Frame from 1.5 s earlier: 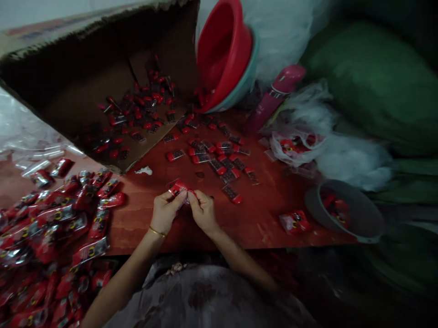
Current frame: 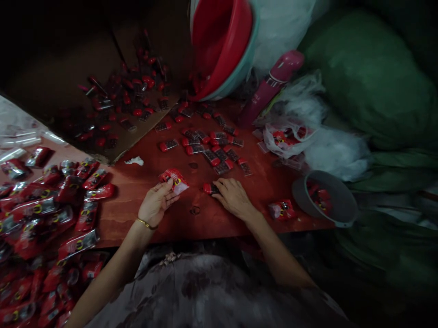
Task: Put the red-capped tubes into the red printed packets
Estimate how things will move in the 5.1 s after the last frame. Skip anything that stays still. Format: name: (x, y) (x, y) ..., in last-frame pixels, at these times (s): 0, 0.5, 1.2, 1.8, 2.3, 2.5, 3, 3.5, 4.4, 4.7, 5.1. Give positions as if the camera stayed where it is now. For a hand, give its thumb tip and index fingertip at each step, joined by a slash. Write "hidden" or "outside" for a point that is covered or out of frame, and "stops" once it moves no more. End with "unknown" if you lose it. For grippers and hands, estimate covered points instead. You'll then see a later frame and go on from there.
red printed packet: (175, 182) (179, 184) (177, 181) (172, 179) (162, 178) (167, 181) (155, 187) hidden hidden hidden hidden
red-capped tube: (211, 189) (197, 208) (189, 198) (182, 194) (170, 188) (170, 188) hidden hidden hidden hidden hidden
red-capped tube: (224, 167) (224, 167) (224, 167) (224, 167) (224, 167) (224, 167) (224, 167) (215, 172) (218, 169) stops
left hand: (175, 180)/(173, 182) (179, 183)/(178, 189) (184, 190)/(179, 184) (182, 182)/(181, 184) (172, 181)/(177, 183) (174, 185)/(181, 191) (157, 188)/(167, 187) unknown
right hand: (213, 193)/(213, 183) (203, 204)/(199, 209) (197, 191)/(192, 197) (191, 189)/(186, 194) (183, 192)/(181, 197) (180, 192)/(178, 196) (170, 194)/(176, 199) (213, 174)/(216, 165) (177, 181)/(175, 186) (183, 180)/(178, 185) (185, 180)/(183, 188)

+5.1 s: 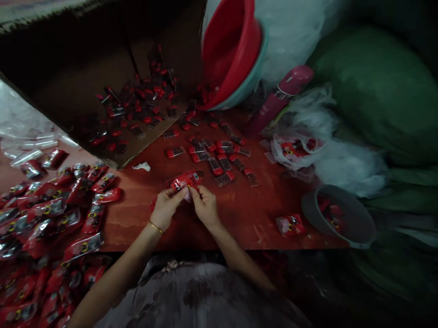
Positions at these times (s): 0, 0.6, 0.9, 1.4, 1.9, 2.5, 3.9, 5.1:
red-capped tube: (225, 178) (226, 184) (230, 191) (241, 187) (209, 212) (204, 205) (191, 197) hidden
left hand: (188, 187)/(186, 187) (187, 183)/(183, 186) (187, 185)/(183, 190) (188, 190)/(187, 192) (189, 192)/(189, 194) (195, 199)/(192, 195) (194, 194)/(196, 199) (48, 202)/(76, 196)
right hand: (191, 188)/(189, 196) (222, 184)/(226, 178) (224, 192)/(236, 183) (236, 187)/(246, 185) (227, 216)/(222, 206) (215, 210)/(211, 201) (196, 206)/(193, 203) (225, 182)/(232, 175)

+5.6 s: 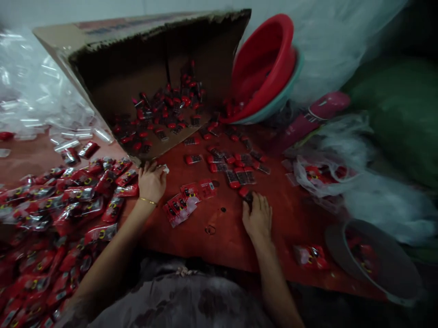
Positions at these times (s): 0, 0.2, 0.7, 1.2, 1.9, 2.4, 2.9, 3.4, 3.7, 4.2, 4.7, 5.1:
red printed packet: (207, 190) (207, 190) (213, 185) (219, 186) (208, 186) (216, 190) (208, 194) (210, 189) (215, 194) (218, 196) (213, 196) (213, 197)
red-capped tube: (247, 195) (246, 196) (247, 196) (250, 196) (250, 196) (250, 196) (250, 196) (250, 196) (250, 196) (250, 199) (240, 209) (232, 222)
left hand: (166, 173)/(167, 168) (165, 170)/(163, 166) (211, 192)/(208, 179) (210, 187)/(210, 179) (205, 190)/(203, 192) (201, 194)/(200, 196) (206, 194)/(205, 193) (208, 191)/(209, 192) (214, 197)/(212, 196) (215, 191)/(207, 195) (208, 191)/(202, 196) (210, 192)/(205, 196)
right hand: (246, 202)/(252, 193) (245, 202)/(251, 193) (245, 201)/(251, 193) (224, 196)/(222, 187) (212, 205)/(209, 197) (218, 192)/(215, 204) (219, 199)/(211, 197) (214, 196)/(209, 199) (219, 198)/(215, 207) (245, 201)/(256, 192) (238, 217)/(243, 203) (231, 229)/(232, 213)

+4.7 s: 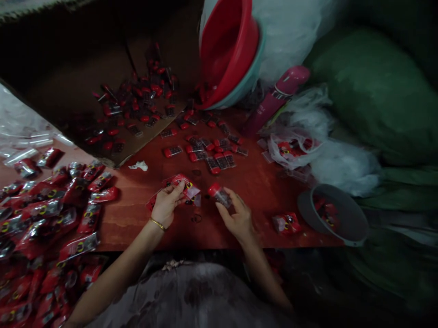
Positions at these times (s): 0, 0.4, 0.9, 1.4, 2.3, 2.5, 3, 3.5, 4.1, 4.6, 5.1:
red printed packet: (187, 188) (187, 189) (187, 186) (178, 187) (173, 180) (176, 183) (177, 181) (175, 184) (216, 208) (216, 215) (217, 215)
red-capped tube: (220, 195) (212, 209) (205, 204) (194, 199) (186, 192) (189, 193) (188, 195) (188, 193) hidden hidden hidden
left hand: (186, 182)/(182, 188) (187, 184)/(185, 188) (193, 190)/(191, 186) (192, 190)/(192, 194) (180, 188)/(189, 190) (185, 192)/(192, 195) (190, 189)/(193, 191) (186, 191)/(194, 196) (212, 216)/(215, 207) (213, 221)/(216, 207) (216, 221)/(216, 210)
right hand: (220, 203)/(223, 188) (213, 216)/(212, 200) (207, 211)/(206, 196) (194, 207)/(195, 190) (191, 202)/(190, 201) (191, 201)/(190, 199) (190, 203)/(187, 201) (191, 199)/(188, 198) (217, 215)/(215, 202) (222, 218)/(216, 214) (224, 217)/(219, 216)

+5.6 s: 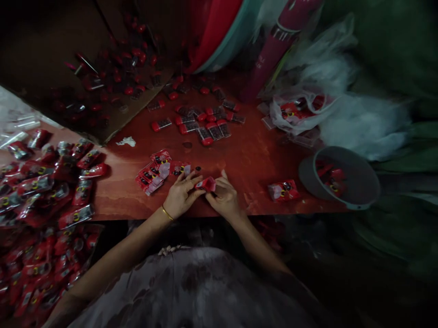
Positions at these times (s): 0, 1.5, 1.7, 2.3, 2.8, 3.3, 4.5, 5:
red printed packet: (207, 185) (198, 186) (196, 189) (169, 181) hidden hidden hidden hidden
red-capped tube: (205, 136) (205, 136) (205, 136) (205, 136) (205, 136) (201, 137) (205, 150) (205, 150)
left hand: (203, 191)/(205, 179) (200, 192)/(201, 181) (198, 193)/(199, 183) (174, 188)/(177, 185) unknown
right hand: (207, 188)/(203, 192) (204, 188)/(200, 191) (201, 190)/(199, 193) (208, 185)/(205, 181) (206, 182)/(201, 179) (195, 146)/(197, 137) (187, 164)/(185, 170) (184, 168)/(182, 175)

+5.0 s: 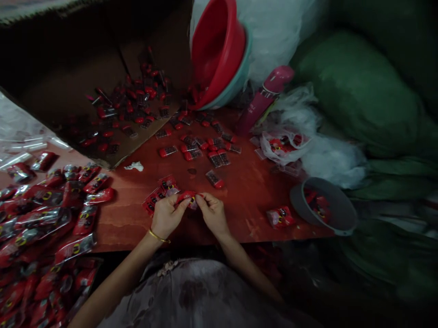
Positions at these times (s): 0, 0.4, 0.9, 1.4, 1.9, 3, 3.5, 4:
red printed packet: (188, 199) (184, 191) (180, 192) (178, 193) (180, 197) (171, 187) (160, 190) hidden
red-capped tube: (214, 179) (214, 179) (215, 189) (203, 210) (192, 207) (177, 201) (165, 199) hidden
left hand: (188, 200)/(188, 201) (185, 192)/(183, 190) (175, 188)/(176, 192) (172, 190)/(173, 193) (178, 195)/(179, 193) (173, 193)/(182, 199) (168, 191)/(173, 193) (49, 206)/(69, 197)
right hand: (195, 196)/(192, 202) (196, 192)/(190, 193) (220, 187)/(212, 179) (212, 207)/(209, 212) (202, 204)/(199, 212) (186, 200)/(181, 203) (175, 203)/(173, 204) (207, 152)/(215, 141)

